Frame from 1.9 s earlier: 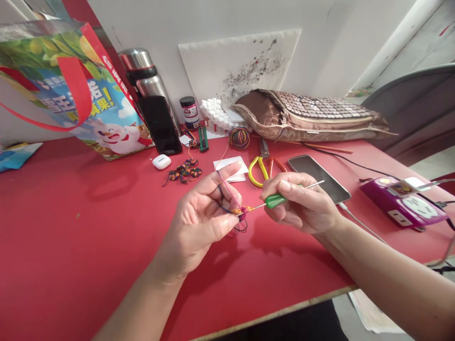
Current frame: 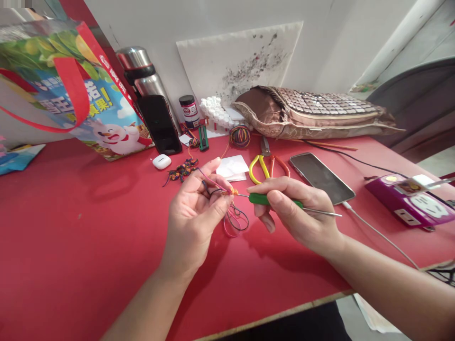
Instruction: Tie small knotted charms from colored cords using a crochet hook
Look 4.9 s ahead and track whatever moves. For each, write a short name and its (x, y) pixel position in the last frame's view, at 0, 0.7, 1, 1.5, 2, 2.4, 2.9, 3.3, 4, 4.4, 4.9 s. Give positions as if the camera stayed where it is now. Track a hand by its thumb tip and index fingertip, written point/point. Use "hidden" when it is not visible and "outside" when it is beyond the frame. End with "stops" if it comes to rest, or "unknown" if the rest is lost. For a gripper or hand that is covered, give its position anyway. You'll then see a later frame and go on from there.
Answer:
green-handled crochet hook: (276, 202) (266, 223) (261, 227) (272, 231) (279, 225) (280, 225) (286, 198) (284, 193) (271, 188) (269, 195) (258, 176)
multicolored knotted cord piece: (230, 193) (233, 199) (232, 200) (230, 196) (230, 196) (227, 198) (236, 207) (241, 209) (233, 193) (233, 193) (224, 188)
left hand: (236, 193)/(222, 163) (238, 194)/(220, 172) (241, 194)/(222, 172) (232, 191)/(219, 162) (231, 192)/(222, 165) (226, 196)/(222, 162) (232, 205)/(245, 178) (243, 204)/(244, 166) (239, 194)/(225, 163) (241, 193)/(222, 163) (226, 186)/(209, 154)
right hand: (267, 193)/(251, 197) (251, 218)/(232, 209) (246, 219)/(231, 198) (252, 219)/(233, 204) (260, 216)/(241, 210) (261, 215)/(242, 212) (264, 200)/(261, 206) (266, 194)/(266, 199) (264, 181)/(252, 185) (261, 187)/(249, 191) (250, 171)/(241, 177)

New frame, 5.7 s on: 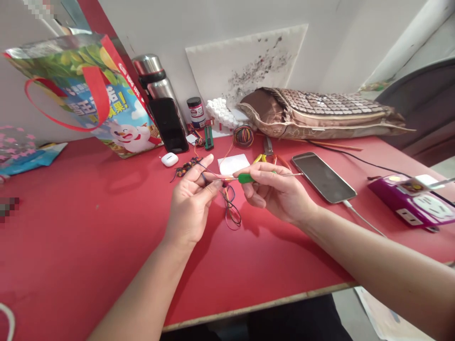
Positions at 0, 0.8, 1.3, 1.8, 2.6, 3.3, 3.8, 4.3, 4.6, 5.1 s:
green-handled crochet hook: (256, 177) (279, 155) (265, 167) (260, 169) (265, 169) (281, 163) (287, 162) (267, 170) (263, 168) (261, 176)
multicolored knotted cord piece: (225, 184) (246, 156) (238, 169) (236, 171) (237, 172) (235, 173) (240, 181) (246, 178) (241, 174) (238, 175)
left hand: (226, 178)/(216, 157) (250, 150)/(234, 132) (244, 164)/(217, 141) (240, 167)/(218, 143) (241, 172)/(225, 143) (241, 172)/(227, 141) (245, 180)/(239, 148) (253, 175)/(241, 147) (246, 173)/(232, 146) (249, 176)/(231, 150)
right hand: (249, 173)/(242, 179) (270, 146)/(264, 157) (254, 161)/(246, 167) (256, 163)/(243, 166) (258, 163)/(246, 169) (270, 153)/(260, 163) (276, 154)/(269, 167) (261, 161)/(254, 169) (257, 158)/(249, 167) (249, 172)/(238, 172)

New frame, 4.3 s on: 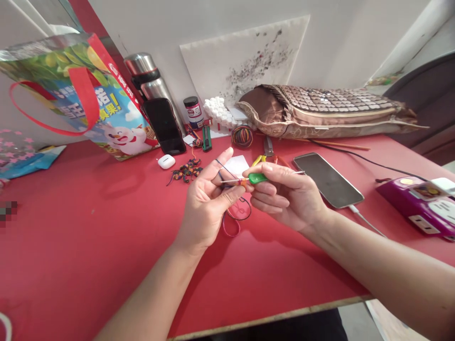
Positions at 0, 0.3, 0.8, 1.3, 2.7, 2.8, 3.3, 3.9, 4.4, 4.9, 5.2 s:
green-handled crochet hook: (264, 177) (259, 175) (258, 183) (259, 185) (277, 178) (277, 177) (279, 176) (271, 205) (249, 210) (273, 199) (274, 197)
multicolored knotted cord piece: (242, 186) (237, 181) (234, 182) (237, 180) (242, 201) (242, 200) (242, 200) (231, 187) (228, 184) (236, 185) (234, 186)
left hand: (249, 183)/(237, 151) (242, 180)/(227, 151) (246, 184)/(227, 154) (242, 179)/(229, 153) (244, 203)/(252, 161) (243, 203)/(250, 160) (244, 200)/(248, 159) (232, 186)/(227, 162) (231, 181)/(225, 153) (238, 183)/(236, 152) (234, 186)/(234, 155)
right hand: (258, 167)/(250, 176) (253, 164)/(245, 174) (245, 179)/(234, 179) (245, 186)/(235, 176) (263, 165)/(268, 187) (264, 165)/(268, 186) (265, 163)/(267, 183) (248, 200)/(235, 199) (232, 202)/(227, 190) (251, 189)/(249, 202) (252, 187)/(256, 204)

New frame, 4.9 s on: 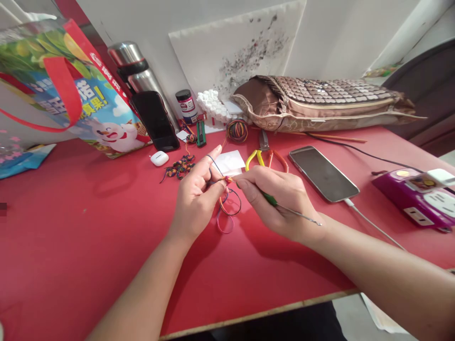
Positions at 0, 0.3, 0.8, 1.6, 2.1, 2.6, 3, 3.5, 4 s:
green-handled crochet hook: (265, 195) (266, 193) (270, 176) (265, 178) (259, 174) (259, 173) (265, 176) (256, 173) (255, 173)
multicolored knotted cord piece: (227, 182) (225, 182) (224, 191) (232, 189) (230, 181) (229, 182) (230, 184) (229, 177) (227, 174)
left hand: (230, 179)/(228, 147) (226, 182)/(226, 150) (224, 189)/(231, 158) (236, 187)/(233, 145) (229, 179)/(228, 147) (229, 183)/(230, 157) (233, 181)/(229, 148) (232, 177)/(222, 149) (231, 174)/(217, 144)
right hand: (243, 185)/(241, 199) (243, 184)/(247, 200) (244, 167)/(256, 187) (251, 161)/(247, 179) (246, 158)/(245, 178) (246, 159)/(243, 176) (249, 161)/(249, 181) (248, 156)/(238, 171) (246, 155)/(234, 167)

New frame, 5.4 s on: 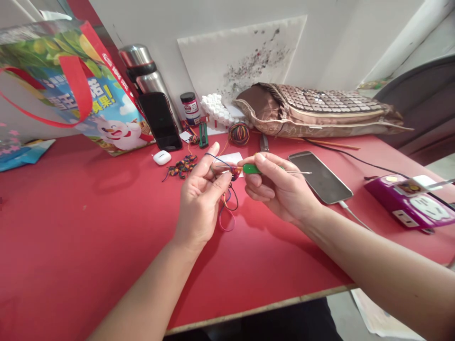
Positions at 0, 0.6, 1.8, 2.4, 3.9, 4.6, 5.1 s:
green-handled crochet hook: (261, 170) (258, 175) (278, 170) (276, 169) (263, 170) stops
multicolored knotted cord piece: (235, 172) (233, 175) (227, 176) (233, 186) (237, 173) (227, 171) (228, 171)
left hand: (234, 171)/(223, 146) (238, 171)/(218, 146) (232, 175)/(223, 149) (237, 184)/(235, 150) (238, 173)/(221, 148) (230, 171)/(214, 143) (231, 171)/(215, 143)
right hand: (252, 154)/(240, 165) (247, 159)/(241, 174) (265, 153)/(254, 170) (266, 150)/(258, 171) (255, 154)/(246, 164) (256, 159)/(241, 167) (257, 156)/(243, 171)

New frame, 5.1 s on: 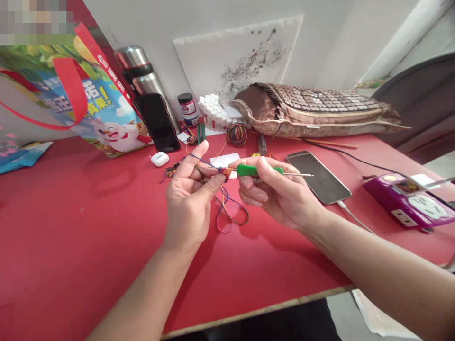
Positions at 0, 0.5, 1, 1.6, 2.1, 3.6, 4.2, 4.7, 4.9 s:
green-handled crochet hook: (260, 171) (260, 169) (259, 184) (269, 177) (273, 174) (278, 173) (274, 172) (270, 181) (269, 191)
multicolored knotted cord piece: (224, 173) (227, 172) (233, 175) (244, 196) (243, 197) (237, 195) (234, 191) (230, 190) (230, 188)
left hand: (227, 173)/(211, 145) (229, 173)/(210, 143) (238, 175)/(221, 152) (251, 198)/(248, 163) (248, 199)/(247, 164) (244, 197)/(238, 167) (244, 194)/(234, 165) (242, 190)/(232, 169) (240, 188)/(232, 172)
right hand: (252, 157)/(239, 173) (253, 155)/(237, 169) (244, 182)/(233, 170) (253, 151)/(249, 186) (257, 149)/(258, 182) (257, 153)/(257, 179) (256, 147)/(257, 178) (253, 158)/(250, 188) (250, 174)/(246, 197)

